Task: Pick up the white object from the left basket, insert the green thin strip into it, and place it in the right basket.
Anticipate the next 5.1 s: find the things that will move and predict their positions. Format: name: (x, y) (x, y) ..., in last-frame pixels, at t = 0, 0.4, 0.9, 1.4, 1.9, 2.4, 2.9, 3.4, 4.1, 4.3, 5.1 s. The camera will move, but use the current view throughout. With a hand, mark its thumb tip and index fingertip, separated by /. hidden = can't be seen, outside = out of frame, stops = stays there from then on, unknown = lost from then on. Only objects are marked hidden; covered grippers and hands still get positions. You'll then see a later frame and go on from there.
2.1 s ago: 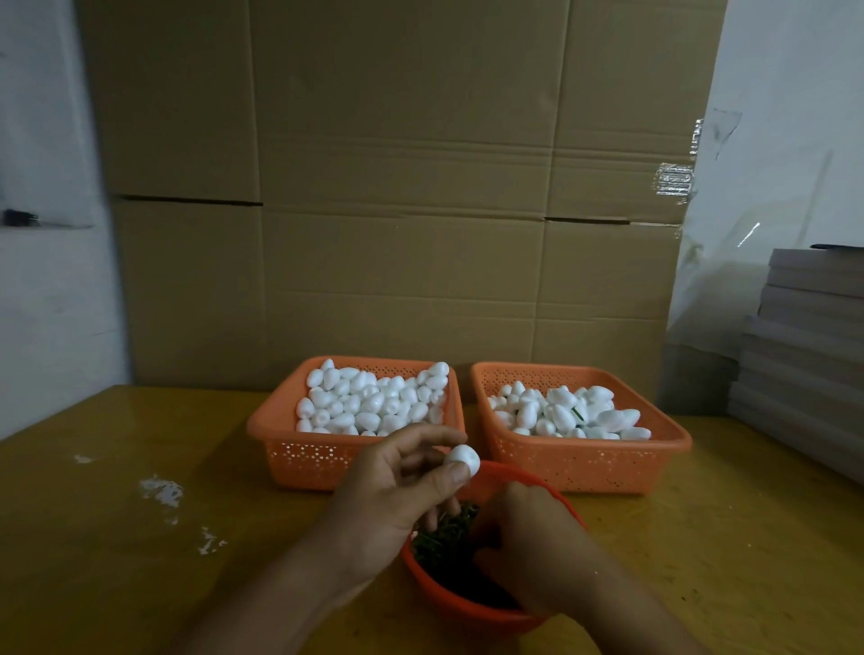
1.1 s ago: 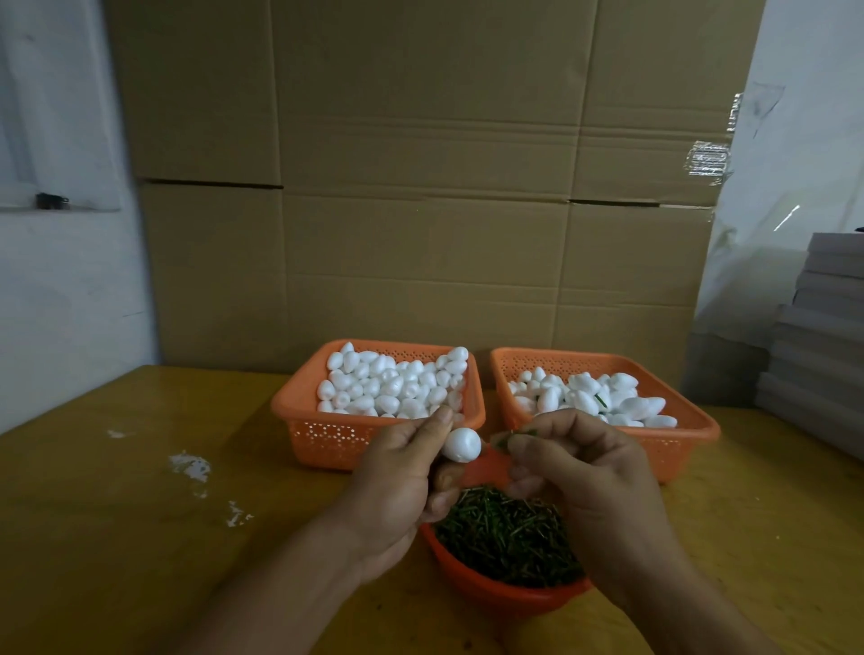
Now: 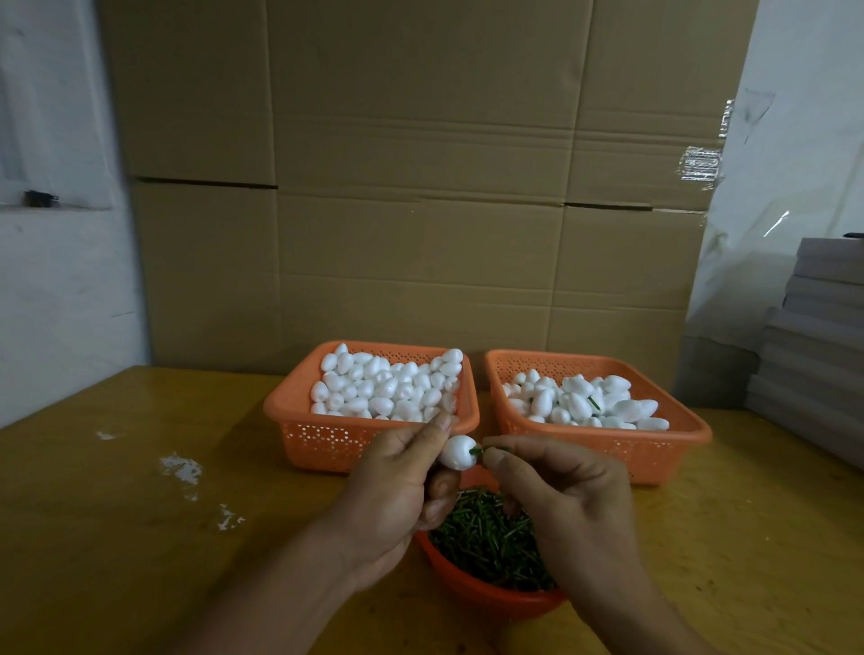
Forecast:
white foam bud: (458, 452) (455, 448) (454, 451) (469, 441) (473, 430) (472, 429) (527, 392) (618, 385) (627, 385) (632, 387) (658, 400)
left hand: (451, 418)/(472, 469) (454, 411)/(470, 463) (453, 407)/(453, 461) (482, 431)/(486, 457) (487, 438)/(498, 457) (487, 439)/(487, 456) (482, 444)/(497, 432) (495, 459)/(506, 464) (501, 463)/(505, 486) (498, 463)/(504, 485) (384, 367)/(396, 368)
right hand: (492, 455)/(482, 441) (485, 455)/(471, 439) (479, 470)/(463, 454) (480, 467)/(474, 476) (476, 461)/(467, 471) (481, 470)/(465, 468) (528, 420)/(522, 433) (627, 395)/(624, 414) (620, 396)/(631, 412) (624, 385)/(610, 394) (492, 480)/(481, 479)

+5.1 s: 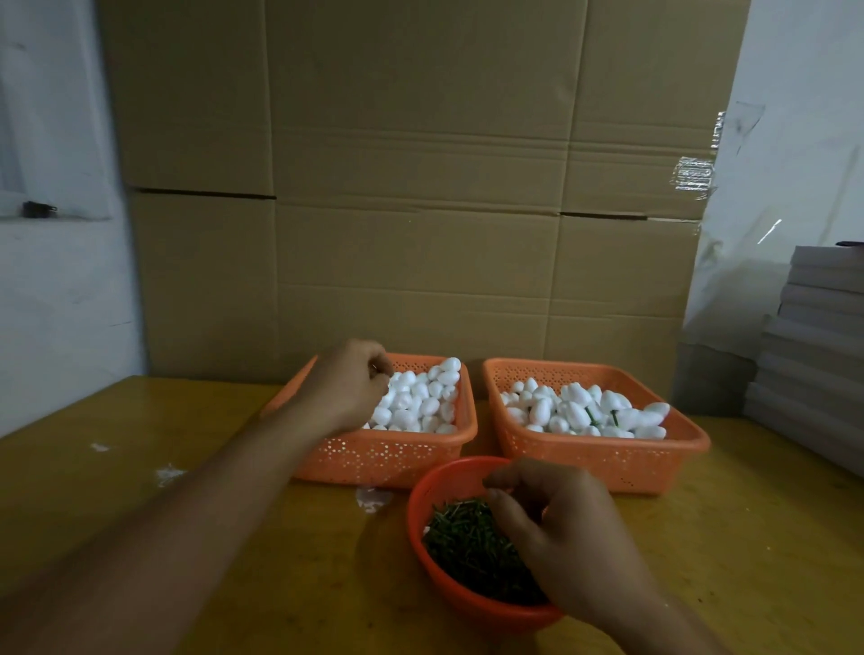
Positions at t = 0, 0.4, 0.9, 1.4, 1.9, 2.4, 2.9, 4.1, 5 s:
white foam bud: hidden hidden hidden hidden (389, 415) (427, 376) (467, 447) (476, 474) (451, 457)
left hand: (381, 377)/(393, 378) (383, 412)/(395, 402) (386, 419)/(387, 395) (392, 427)/(392, 414) (390, 417)/(392, 413) (422, 382)/(429, 373) (468, 447)/(496, 441) (483, 477)/(495, 451) (446, 428)/(472, 448)
right hand: (490, 491)/(479, 490) (492, 498)/(483, 494) (488, 505)/(478, 499) (483, 510)/(473, 498) (486, 508)/(476, 504) (491, 520)/(470, 489) (510, 526)/(494, 527) (479, 512)/(479, 524) (492, 483)/(486, 469)

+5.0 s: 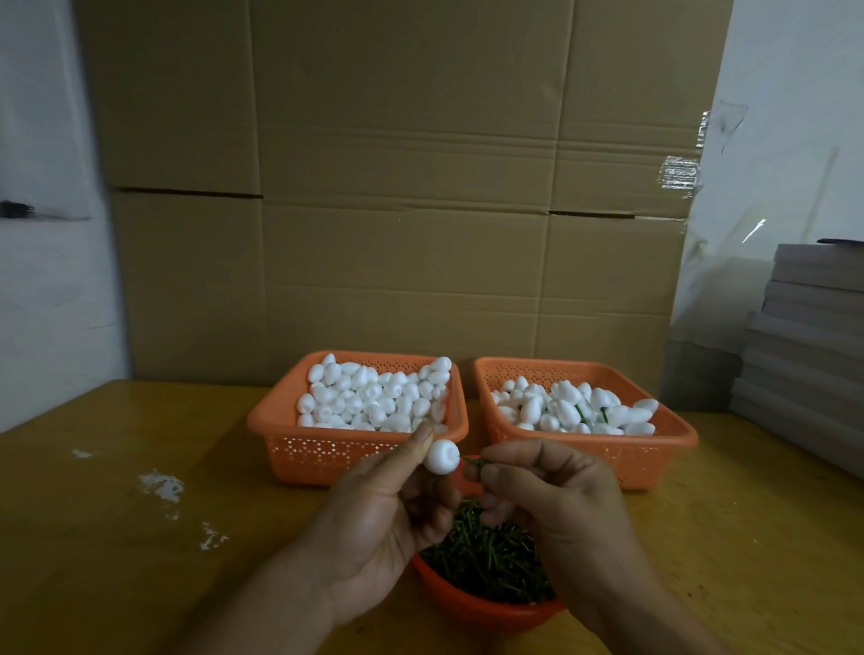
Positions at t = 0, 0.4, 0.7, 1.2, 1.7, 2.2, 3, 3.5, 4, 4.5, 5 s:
white foam bud: (441, 456) (438, 456) (441, 462) (445, 469) (454, 451) (452, 448) (458, 438) (601, 414) (601, 418) stops
left hand: (436, 427)/(463, 448) (437, 424)/(462, 444) (442, 429)/(463, 455) (453, 444)/(457, 463) (460, 453)/(473, 458) (463, 451)/(477, 454) (469, 447)/(485, 466) (486, 483)/(495, 477) (487, 491)/(494, 489) (399, 384)/(411, 385) (395, 421)/(409, 416)
right hand: (483, 482)/(476, 468) (481, 477)/(470, 469) (470, 472)/(468, 476) (460, 485)/(453, 476) (459, 485)/(457, 485) (455, 482)/(451, 485) (468, 473)/(459, 479) (594, 404)/(589, 406) (590, 410)/(588, 418) (525, 440)/(516, 429) (499, 476)/(492, 470)

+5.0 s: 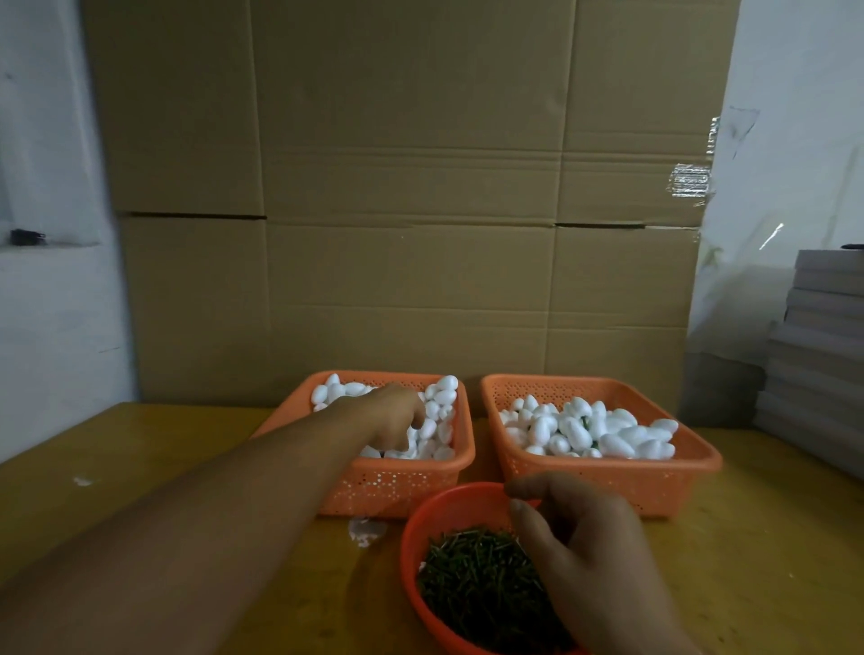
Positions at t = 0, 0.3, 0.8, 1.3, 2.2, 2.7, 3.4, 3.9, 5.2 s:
white foam bud: hidden hidden (454, 411) (486, 482) (461, 495) (429, 485) (429, 498) (436, 511) (450, 488)
thin green stem: hidden hidden hidden hidden hidden hidden (481, 492) (458, 512) hidden
left hand: (399, 444)/(415, 439) (410, 444)/(408, 440) (453, 418)/(463, 406) (500, 487)/(514, 445) (484, 496)/(490, 489) (425, 459)/(457, 470) (435, 462)/(454, 472) (449, 475)/(448, 511) (469, 494)/(476, 514)
right hand: (507, 509)/(499, 503) (500, 520)/(492, 516) (501, 519)/(490, 519) (489, 570)/(465, 554) (480, 575)/(493, 586) (458, 520)/(505, 556) (492, 512)/(479, 487) (462, 528)/(455, 514) (460, 525)/(450, 530)

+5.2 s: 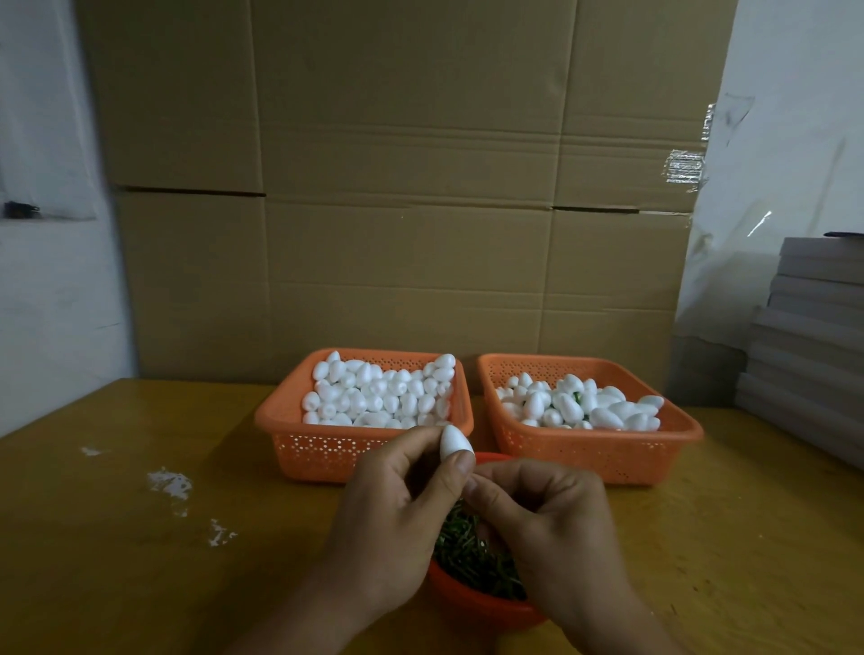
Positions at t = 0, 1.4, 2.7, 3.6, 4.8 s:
white foam bud: (456, 447) (605, 394) stops
left hand: (474, 452)/(478, 472) (477, 468)/(480, 455) (371, 401)/(386, 396) (382, 428)/(378, 427) (467, 501)/(477, 476)
right hand: (466, 480)/(456, 486) (611, 391)/(623, 410) (506, 490)/(487, 479) (495, 499)/(480, 490) (468, 535)/(477, 523)

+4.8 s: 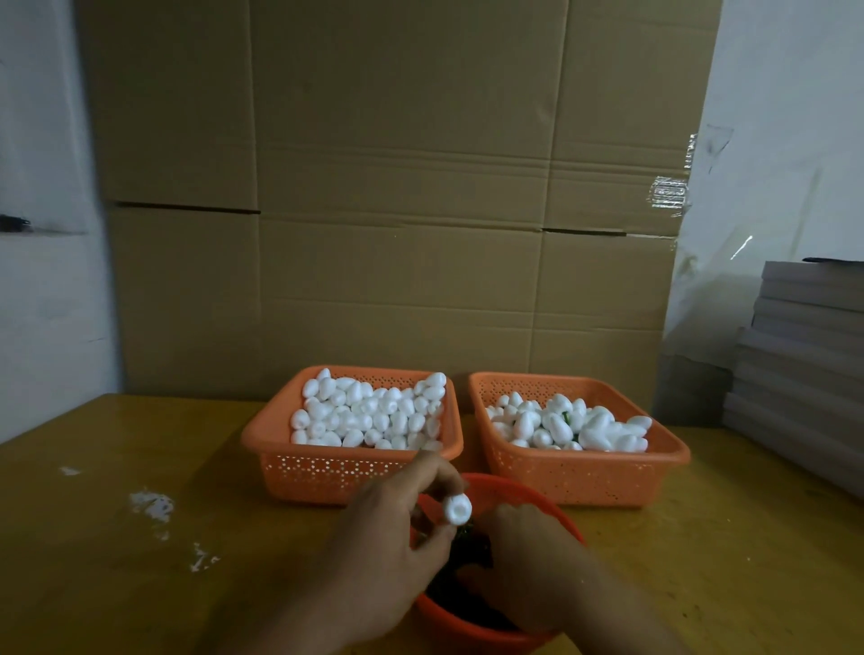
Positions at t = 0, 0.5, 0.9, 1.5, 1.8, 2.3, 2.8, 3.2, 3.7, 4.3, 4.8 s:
white foam bud: (458, 509) (462, 518) (467, 510) (428, 484) (428, 489) (440, 505) (445, 498) (444, 480) (445, 470) (578, 399) (574, 402)
thin green stem: hidden hidden hidden (463, 498) (444, 500) hidden hidden hidden hidden hidden hidden
left hand: (456, 525)/(465, 500) (469, 510)/(498, 509) (491, 540)/(501, 487) (425, 462)/(446, 482) (427, 456)/(446, 492) (451, 475)/(449, 509) (448, 479)/(458, 499) (453, 473)/(467, 494) (447, 465)/(469, 496) (485, 523)/(489, 518) (503, 548)/(491, 540)
right hand: (457, 560)/(466, 547) (476, 551)/(477, 550) (479, 529)/(457, 512) (467, 510)/(461, 500) (447, 519)/(445, 491) (442, 520)/(444, 503) (447, 521)/(444, 522) (447, 510)/(447, 521) (445, 502)/(441, 520) (586, 405)/(595, 425) (597, 413)/(596, 429)

